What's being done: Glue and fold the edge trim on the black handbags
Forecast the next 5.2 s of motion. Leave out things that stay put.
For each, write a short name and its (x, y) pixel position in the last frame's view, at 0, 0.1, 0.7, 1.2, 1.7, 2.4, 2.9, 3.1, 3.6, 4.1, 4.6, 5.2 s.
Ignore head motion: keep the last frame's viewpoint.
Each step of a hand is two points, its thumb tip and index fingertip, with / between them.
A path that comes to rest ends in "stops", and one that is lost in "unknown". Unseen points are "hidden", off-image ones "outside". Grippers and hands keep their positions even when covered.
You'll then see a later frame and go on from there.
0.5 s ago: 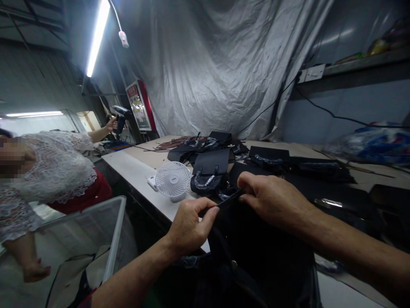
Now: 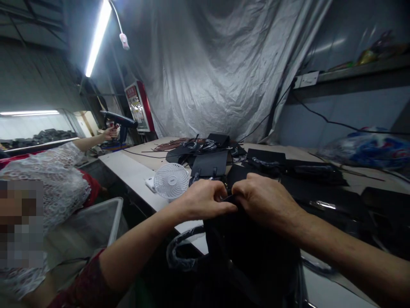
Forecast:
black handbag with plastic-wrapped handles: (251, 252) (251, 248) (251, 242) (250, 239) (250, 236) (248, 234) (254, 235) (254, 235) (266, 239) (269, 241) (260, 234) (264, 232)
left hand: (232, 209)/(225, 206) (231, 203)/(225, 205) (231, 204)/(224, 208) (229, 202)/(222, 206) (227, 199)/(220, 203) (242, 193)/(235, 196) (243, 194)/(236, 196) (243, 194)/(236, 196) (253, 186)/(254, 191) (263, 184)/(261, 187) (234, 182)/(234, 185) (230, 179)/(246, 171)
right hand: (240, 195)/(236, 201) (243, 194)/(237, 199) (255, 183)/(245, 180) (254, 185)/(245, 187) (256, 186)/(249, 189) (261, 184)/(257, 182) (263, 183)/(263, 186) (263, 183)/(262, 186) (270, 184)/(263, 182) (276, 183)/(269, 183) (276, 181)/(278, 177) (313, 250)/(322, 226)

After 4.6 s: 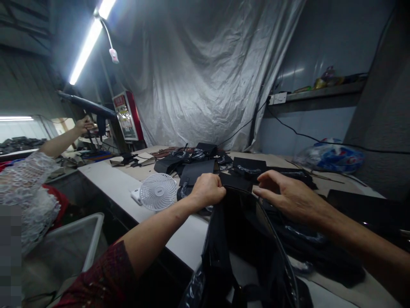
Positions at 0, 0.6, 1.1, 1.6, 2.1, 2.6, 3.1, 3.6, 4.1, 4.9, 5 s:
black handbag with plastic-wrapped handles: (243, 240) (247, 237) (262, 241) (259, 239) (262, 239) (261, 235) (259, 234) (260, 237) (261, 239) stops
left hand: (219, 189)/(219, 192) (216, 187)/(230, 178) (241, 198)/(242, 195) (240, 189)/(240, 190) (236, 189)/(238, 191) (235, 187)/(236, 189) (236, 187)/(236, 188) stops
right hand: (255, 187)/(257, 183) (286, 250)/(293, 227) (305, 236)/(300, 229) (311, 220)/(313, 219) (312, 219)/(311, 213) (304, 209)/(295, 203) (297, 204)/(295, 205) (285, 199)/(280, 200) (268, 194)/(266, 197) (256, 192)/(254, 194) (253, 191)/(250, 192)

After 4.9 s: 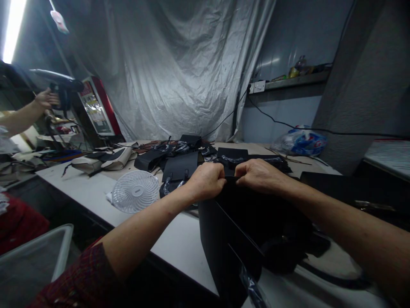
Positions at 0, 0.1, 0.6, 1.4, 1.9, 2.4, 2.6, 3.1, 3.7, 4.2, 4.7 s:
black handbag with plastic-wrapped handles: (247, 233) (247, 233) (249, 223) (249, 223) (251, 225) (248, 226) (247, 226) (246, 226) (244, 226) (249, 224) (250, 229)
left hand: (222, 181)/(222, 183) (222, 180)/(222, 182) (205, 188)/(206, 177) (202, 180)/(204, 181) (202, 181)/(203, 181) (201, 186)/(200, 182) (200, 185)/(200, 181) (200, 184)/(201, 181) (202, 184)/(203, 181) (204, 180)/(202, 182) (213, 180)/(211, 181)
right hand: (240, 182)/(238, 184) (237, 182)/(234, 183) (233, 181)/(233, 185) (232, 182)/(230, 185) (222, 178)/(222, 181) (217, 180)/(214, 184) (211, 181)/(212, 183) (212, 180)/(209, 180) (211, 177)/(211, 181) (218, 179)/(214, 176) (215, 178)/(215, 182)

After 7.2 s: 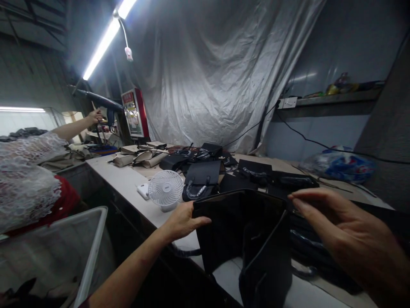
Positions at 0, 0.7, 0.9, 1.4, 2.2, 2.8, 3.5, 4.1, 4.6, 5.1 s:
black handbag with plastic-wrapped handles: (247, 240) (246, 242) (247, 241) (247, 240) (250, 241) (249, 242) (250, 243) (237, 235) (247, 238) (247, 237)
left hand: (208, 221)/(203, 216) (211, 211)/(210, 207) (211, 211)/(211, 206) (211, 211)/(211, 204) (215, 205)/(216, 199) (226, 202)/(229, 199) (248, 201)/(244, 200) (237, 193)/(239, 194) (237, 195)/(244, 192) (238, 196)/(246, 193)
right hand: (286, 200)/(280, 198) (251, 194)/(258, 203) (255, 193)/(261, 203) (257, 191)/(260, 200) (260, 193)/(265, 202) (260, 193)/(266, 202) (259, 194)/(265, 202) (268, 192)/(268, 187) (256, 198)/(255, 196) (260, 192)/(257, 197)

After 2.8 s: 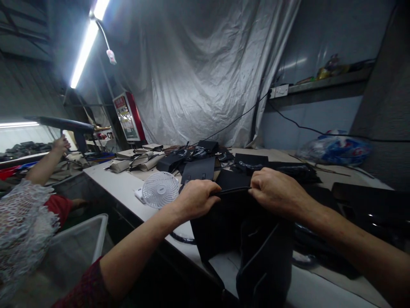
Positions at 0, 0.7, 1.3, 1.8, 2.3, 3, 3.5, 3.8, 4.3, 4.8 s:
black handbag with plastic-wrapped handles: (243, 238) (244, 239) (232, 232) (242, 234) (242, 234) (238, 225) (236, 225) (237, 230) (237, 221) (236, 222)
left hand: (219, 199)/(222, 196) (241, 196)/(237, 196) (230, 189)/(231, 190) (230, 191)/(237, 187) (230, 192)/(239, 188) (223, 180)/(219, 183) (220, 190)/(234, 178) (240, 194)/(242, 192) (233, 182)/(232, 182) (229, 180)/(227, 182)
right hand: (252, 188)/(259, 196) (251, 188)/(258, 196) (260, 186)/(259, 180) (249, 192)/(248, 191) (252, 186)/(250, 191) (257, 180)/(261, 178) (272, 208)/(275, 197) (273, 207)/(276, 199) (279, 196)/(281, 192) (269, 189)/(269, 191)

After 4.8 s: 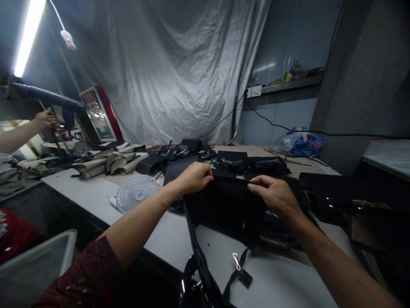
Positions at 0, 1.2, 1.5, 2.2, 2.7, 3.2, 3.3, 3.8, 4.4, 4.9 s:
black handbag with plastic-wrapped handles: (219, 221) (218, 219) (218, 219) (218, 219) (218, 221) (218, 222) (219, 222) (226, 226) stops
left hand: (211, 178)/(209, 181) (208, 195)/(202, 182) (202, 185)/(200, 186) (199, 184)/(196, 185) (196, 196)/(192, 181) (194, 189)/(195, 187) (194, 189)/(195, 187) (198, 189)/(197, 189) (199, 186)/(197, 187) (194, 196)/(194, 186)
right hand: (248, 184)/(248, 186) (222, 177)/(221, 182) (222, 177)/(221, 182) (215, 179)/(214, 182) (209, 179)/(209, 183) (209, 178)/(209, 183) (209, 178)/(208, 182) (214, 181)/(217, 187) (216, 181)/(217, 185) (210, 181)/(210, 185)

